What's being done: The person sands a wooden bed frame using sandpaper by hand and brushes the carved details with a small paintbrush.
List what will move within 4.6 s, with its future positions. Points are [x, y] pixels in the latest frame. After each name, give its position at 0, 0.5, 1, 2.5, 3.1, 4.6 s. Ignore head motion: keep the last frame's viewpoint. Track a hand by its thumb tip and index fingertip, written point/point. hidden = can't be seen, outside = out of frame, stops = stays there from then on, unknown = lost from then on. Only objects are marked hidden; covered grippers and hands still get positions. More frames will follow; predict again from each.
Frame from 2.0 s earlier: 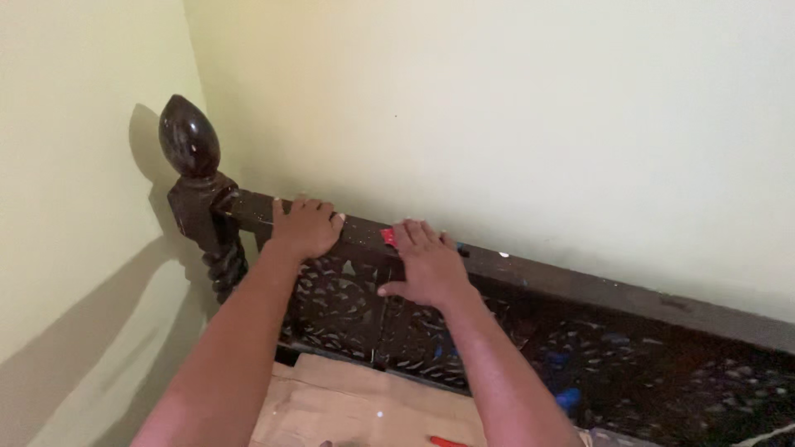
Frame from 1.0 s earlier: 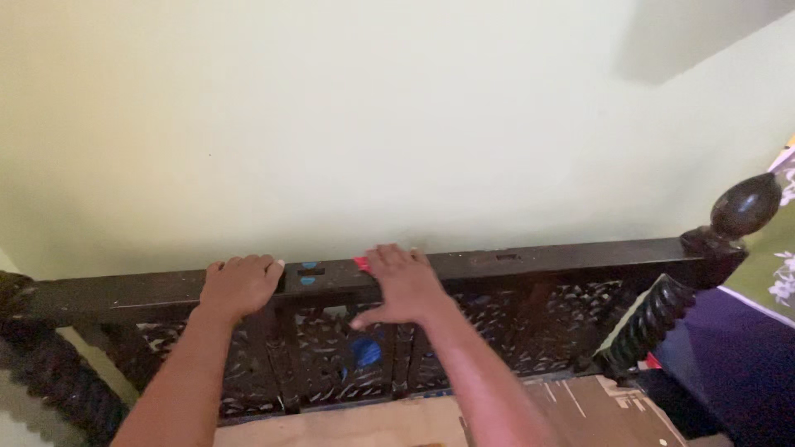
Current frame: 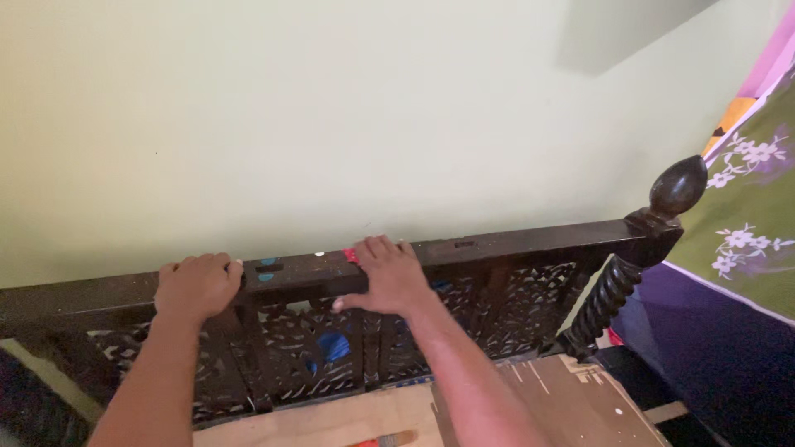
red patterned sandpaper piece: [352, 256] [287, 268] [270, 263] [428, 250] [481, 236] hidden
right hand: [339, 305]/[367, 241] [287, 323]/[294, 249] [257, 305]/[273, 248] [419, 262]/[431, 235] [474, 242]/[487, 226] [533, 230]/[542, 221]

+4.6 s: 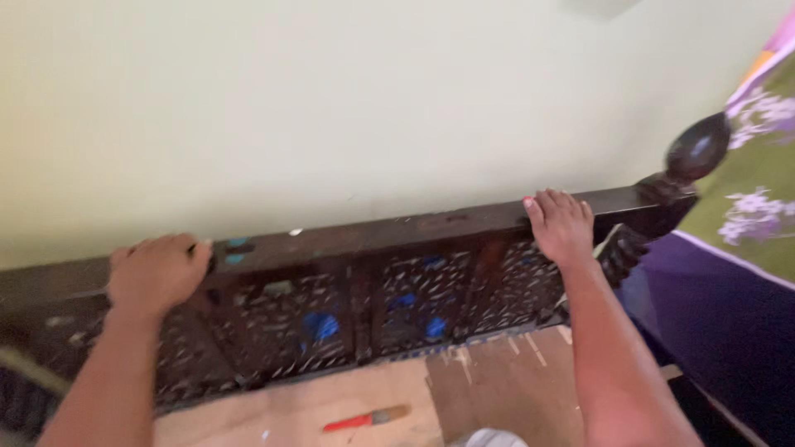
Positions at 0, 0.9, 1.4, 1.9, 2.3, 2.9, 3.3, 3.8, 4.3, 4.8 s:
red patterned sandpaper piece: hidden [185, 280] [5, 307] [45, 307] [255, 248] [37, 310] [119, 287] [203, 264] [258, 255] [393, 229]
left hand: [204, 244]/[189, 242] [170, 242]/[167, 249] outside outside outside outside outside [149, 269]/[144, 247] [187, 254]/[177, 249] [184, 251]/[173, 239]
right hand: [526, 201]/[537, 190] [172, 341]/[172, 245] [32, 360]/outside [81, 339]/[10, 286] [267, 294]/[235, 224] [53, 351]/[20, 281] outside [209, 312]/[194, 237] [259, 280]/[260, 234] [391, 249]/[393, 212]

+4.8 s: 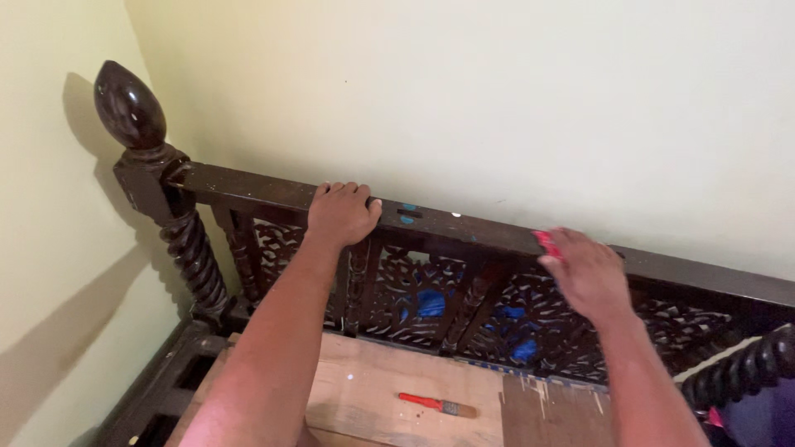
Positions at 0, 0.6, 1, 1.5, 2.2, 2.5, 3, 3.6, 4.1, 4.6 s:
red patterned sandpaper piece: [548, 245] [454, 235] [588, 256] [534, 271] [591, 290] [558, 287] [627, 302] [632, 304] [652, 308] [482, 262]
right hand: [542, 261]/[552, 230] [441, 258]/[470, 224] [585, 260]/[597, 249] [492, 262]/[553, 263] [581, 283]/[597, 288] [558, 287]/[567, 279] [619, 304]/[640, 301] [635, 299]/[649, 297] [643, 310]/[650, 306] [481, 266]/[486, 258]

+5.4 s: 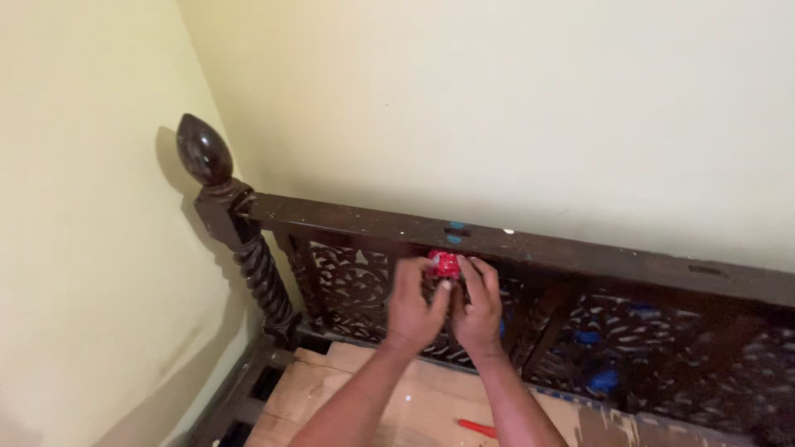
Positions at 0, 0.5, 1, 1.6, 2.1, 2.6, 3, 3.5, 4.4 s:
red patterned sandpaper piece: [445, 264] [411, 260] [365, 256] [269, 235] [274, 249] [287, 281] [299, 295] [288, 269] [300, 284]
small orange-handled paintbrush: [484, 431] [484, 431] hidden hidden hidden hidden hidden hidden [464, 432]
left hand: [445, 283]/[430, 263] [412, 252]/[401, 255] [376, 265]/[344, 245] [274, 241]/[247, 226] [282, 260]/[260, 242] [287, 290]/[278, 276] [293, 300]/[291, 293] [292, 281]/[283, 273] [301, 291]/[296, 287]
right hand: [458, 283]/[461, 257] [469, 275]/[469, 256] [407, 291]/[404, 226] [404, 289]/[405, 222] [402, 286]/[405, 221] [400, 284]/[407, 222] [402, 285]/[405, 220] [400, 281]/[402, 218] outside/[451, 433]

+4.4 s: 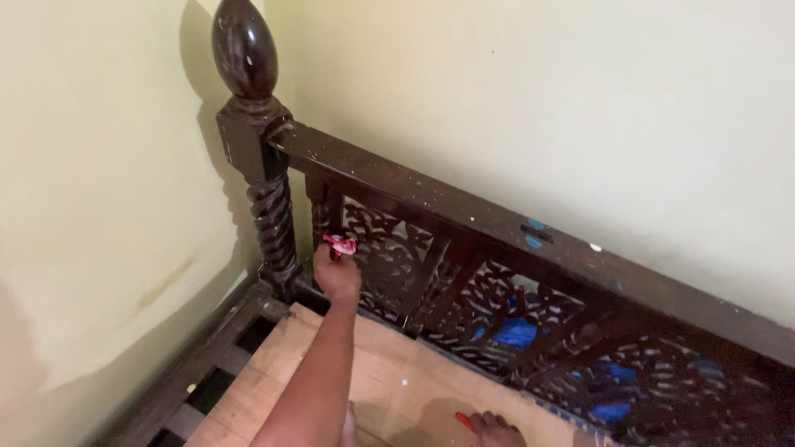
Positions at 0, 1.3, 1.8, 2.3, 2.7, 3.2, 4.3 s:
red patterned sandpaper piece: [339, 246] [332, 231] [343, 246] [323, 235] [350, 240] [338, 243] [336, 240]
small orange-handled paintbrush: [475, 427] [383, 297] [362, 291] [358, 294] [374, 301] [366, 296] [389, 262]
left hand: [339, 254]/[335, 249] [335, 232]/[328, 226] [339, 244]/[343, 236] [329, 234]/[331, 229] [353, 250]/[350, 229] [343, 246]/[324, 214] [335, 250]/[329, 223]
right hand: [471, 446]/[466, 429] [413, 318]/[406, 288] [383, 297]/[387, 283] [392, 299]/[394, 274] [405, 306]/[409, 291] [397, 306]/[400, 283] [409, 265]/[405, 253]

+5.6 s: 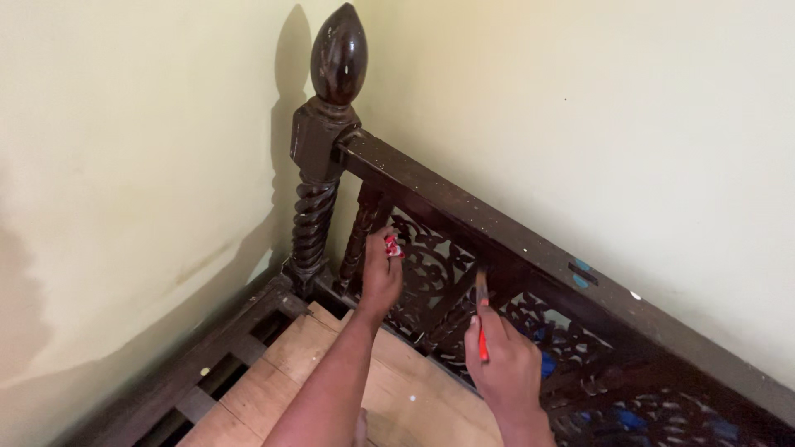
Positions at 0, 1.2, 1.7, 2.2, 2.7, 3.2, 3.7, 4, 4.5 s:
red patterned sandpaper piece: [391, 246] [395, 247] [400, 249] [402, 252] [417, 247] [466, 236] [511, 234] [507, 229] [508, 227]
small orange-handled paintbrush: [482, 317] [454, 335] [444, 349] [413, 384] [481, 364] [468, 362] [538, 359] [611, 410] outside
left hand: [393, 255]/[392, 228] [395, 256]/[396, 231] [398, 257]/[399, 232] [402, 260]/[404, 235] [411, 258]/[417, 230] [459, 237]/[472, 213] [499, 237]/[511, 221] stops
right hand: [472, 322]/[478, 310] [418, 362]/[444, 357] [412, 369]/[429, 369] [394, 394]/[405, 390] [460, 383]/[469, 361] [457, 374]/[460, 357] [517, 374]/[522, 353] [599, 414]/[611, 402] outside

